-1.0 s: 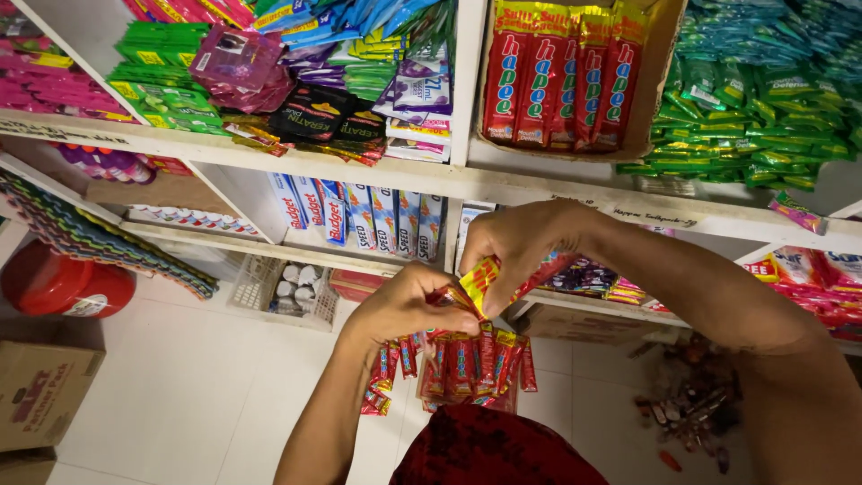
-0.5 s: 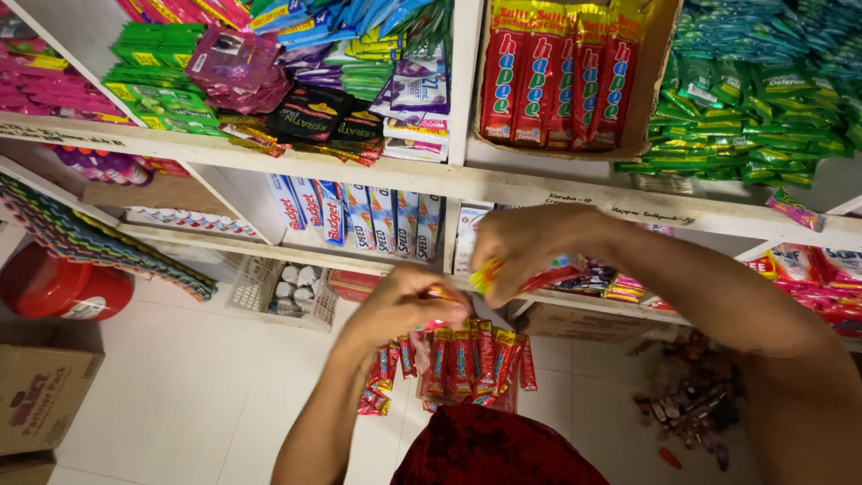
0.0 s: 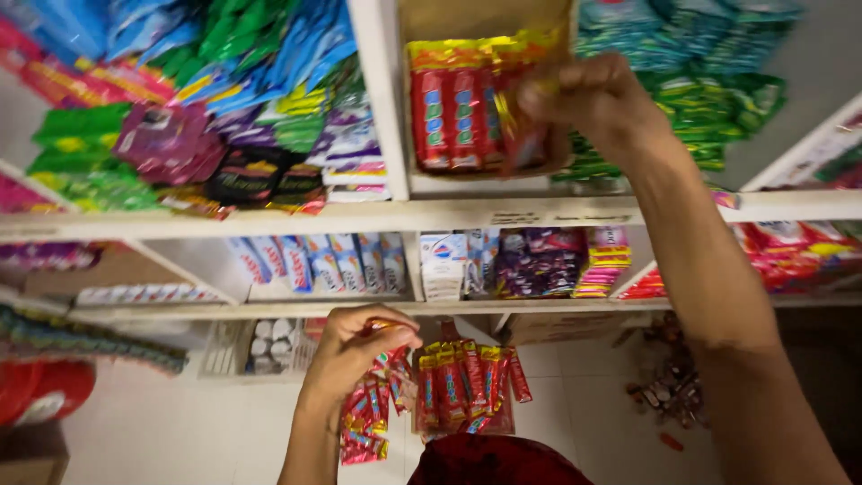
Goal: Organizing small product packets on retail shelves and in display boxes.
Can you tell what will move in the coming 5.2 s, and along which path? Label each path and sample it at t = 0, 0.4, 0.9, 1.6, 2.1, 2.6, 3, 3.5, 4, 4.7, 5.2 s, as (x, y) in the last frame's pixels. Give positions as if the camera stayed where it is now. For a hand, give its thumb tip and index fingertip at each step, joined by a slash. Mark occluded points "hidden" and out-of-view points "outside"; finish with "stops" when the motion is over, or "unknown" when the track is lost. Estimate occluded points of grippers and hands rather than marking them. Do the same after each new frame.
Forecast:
red and yellow Hapee toothpaste sachet: (523, 128) (523, 74) (501, 78) (515, 111) (511, 113) (520, 93) (509, 86) stops
strip of red Hapee toothpaste sachets: (393, 361) (393, 336) (402, 318) (406, 321) (408, 319) (407, 324) (410, 327) (417, 325) stops
left hand: (408, 334)/(413, 328) (403, 309)/(408, 297) (413, 295)/(418, 287) (418, 298)/(423, 288) (420, 298)/(425, 290) (420, 301)/(423, 292) (421, 303)/(424, 294) (429, 301)/(432, 292) (428, 301)/(431, 293) (430, 297)/(433, 291) (434, 296)/(438, 288)
right hand: (529, 98)/(533, 113) (534, 1)/(522, 15) (503, 14)/(503, 22) (474, 47)/(478, 49) (482, 87)/(458, 70) (477, 107)/(490, 101) (475, 98)/(496, 68) (458, 169)/(468, 129) (462, 134)/(459, 110) (464, 144)/(456, 119) (456, 169)/(448, 146)

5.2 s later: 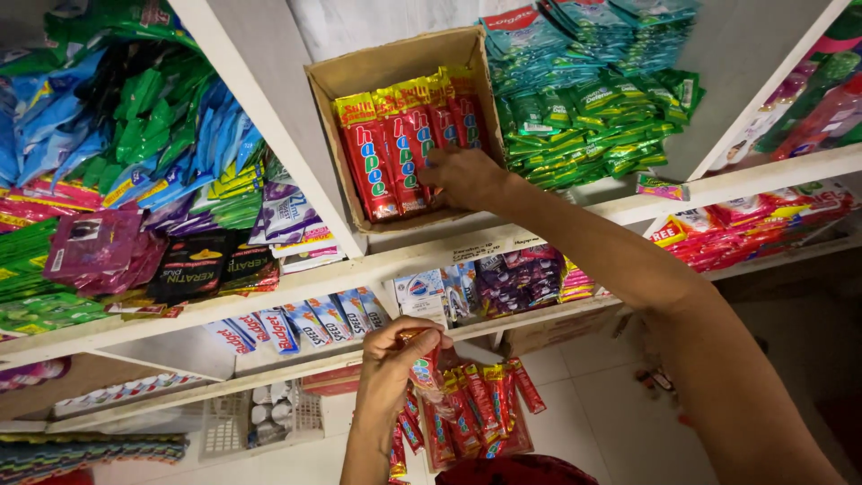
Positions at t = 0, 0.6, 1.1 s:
right hand: (438, 202)/(426, 181) (429, 199)/(412, 158) (423, 200)/(412, 157)

